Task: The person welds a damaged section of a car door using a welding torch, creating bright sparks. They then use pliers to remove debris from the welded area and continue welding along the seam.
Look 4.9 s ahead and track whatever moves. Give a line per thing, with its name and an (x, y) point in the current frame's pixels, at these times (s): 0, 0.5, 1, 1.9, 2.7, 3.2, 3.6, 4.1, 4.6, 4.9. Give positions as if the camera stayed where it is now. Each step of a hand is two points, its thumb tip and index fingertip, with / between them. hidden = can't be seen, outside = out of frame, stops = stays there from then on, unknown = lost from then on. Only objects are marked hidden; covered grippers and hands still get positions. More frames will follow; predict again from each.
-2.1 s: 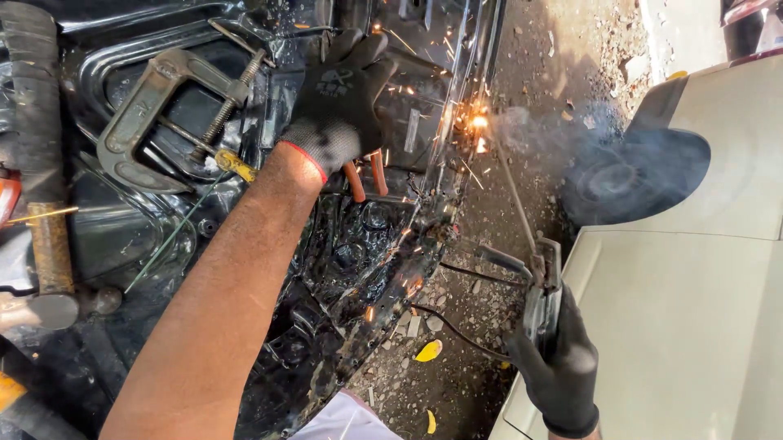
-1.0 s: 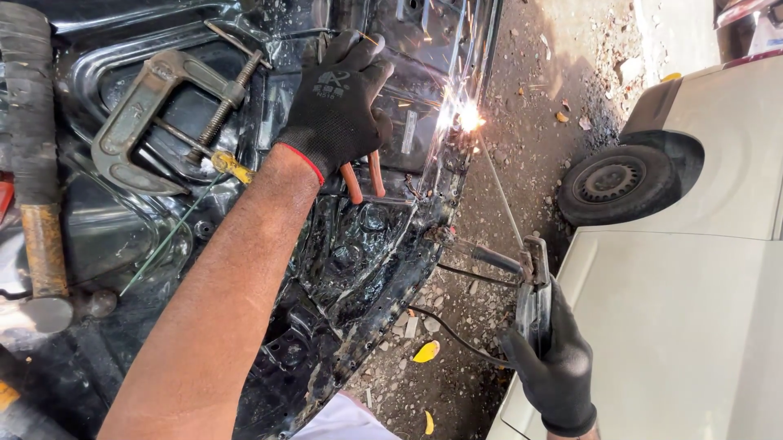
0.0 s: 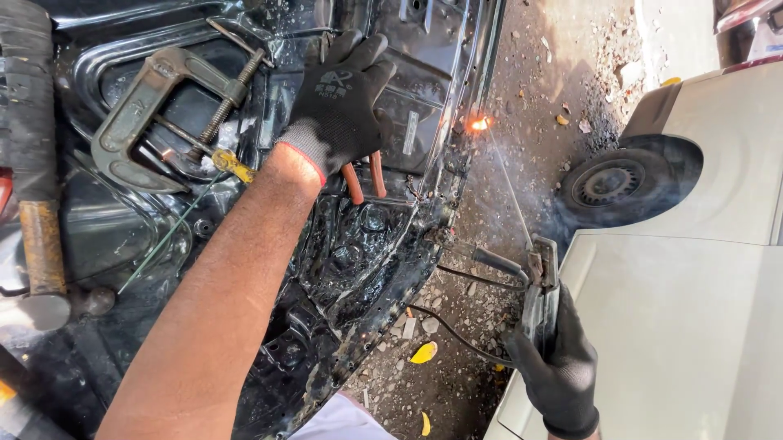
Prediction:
welding electrode holder with rod and cable: (541, 293) (534, 292) (533, 291) (559, 280) (548, 260) (544, 256) stops
right hand: (516, 335)/(553, 282) (506, 333)/(548, 281) (508, 330)/(544, 279) (533, 322)/(569, 270) (521, 302)/(570, 246) (519, 298)/(565, 240) stops

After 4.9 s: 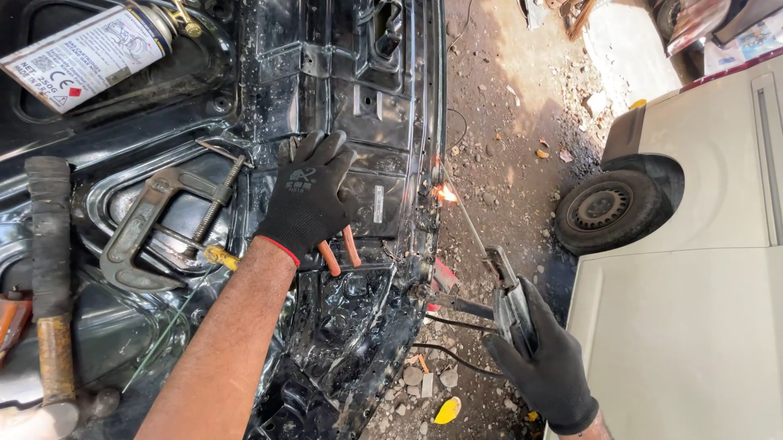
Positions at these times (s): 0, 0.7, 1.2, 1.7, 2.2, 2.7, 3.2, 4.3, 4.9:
welding electrode holder with rod and cable: (510, 298) (539, 288) (521, 303) (514, 299) stops
right hand: (495, 340)/(527, 280) (540, 320)/(524, 291) (506, 340)/(537, 285) (499, 336)/(531, 281) stops

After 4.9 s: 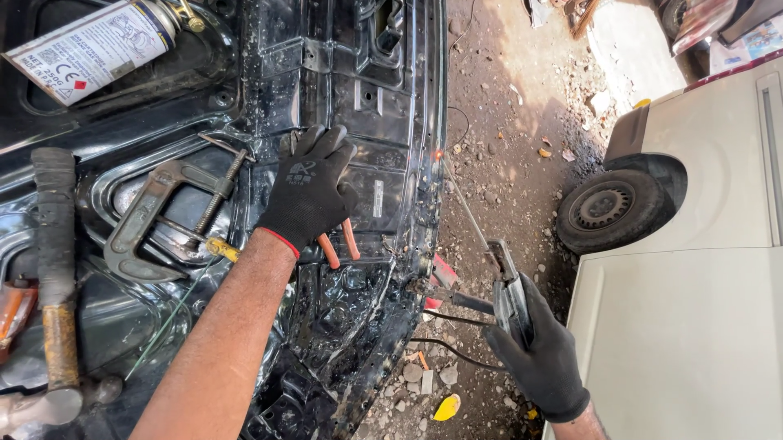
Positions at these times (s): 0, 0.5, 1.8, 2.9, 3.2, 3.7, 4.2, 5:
welding electrode holder with rod and cable: (509, 293) (509, 293) (511, 295) (506, 292) (547, 292) (589, 300) (563, 392) (594, 405)
left hand: (344, 192)/(348, 148) (342, 189)/(347, 147) (341, 189)/(347, 145) (341, 189)/(347, 145) (342, 188)/(349, 145) (344, 190)/(354, 152) (355, 189)/(355, 156) outside
right hand: (494, 330)/(522, 275) (493, 330)/(523, 275) (495, 335)/(527, 278) (491, 329)/(519, 272) (577, 294)/(523, 276) (620, 300)/(582, 282) (558, 407)/(547, 393) (641, 394)/(605, 374)

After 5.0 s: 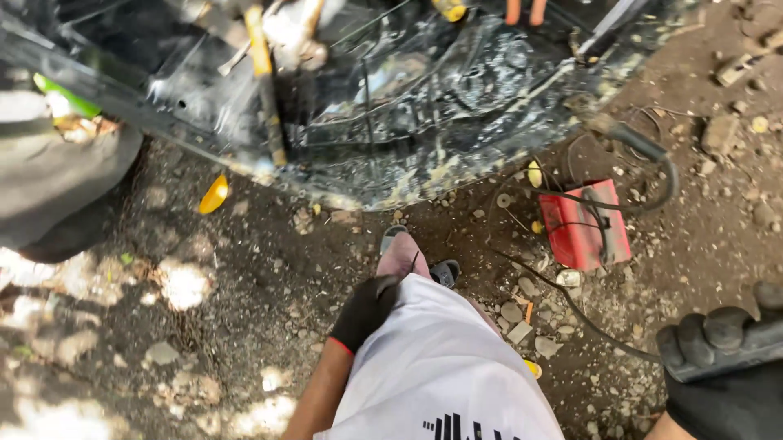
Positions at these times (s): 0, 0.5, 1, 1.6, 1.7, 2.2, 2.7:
welding electrode holder with rod and cable: (732, 348) hidden hidden (476, 204) (476, 202) (531, 198) outside
left hand: (394, 290)/(397, 279) (331, 225)/(342, 206) (392, 254)/(403, 235) (485, 239)/(488, 190) (491, 238)/(488, 192) (498, 220)/(555, 214) (614, 301)/(612, 285)

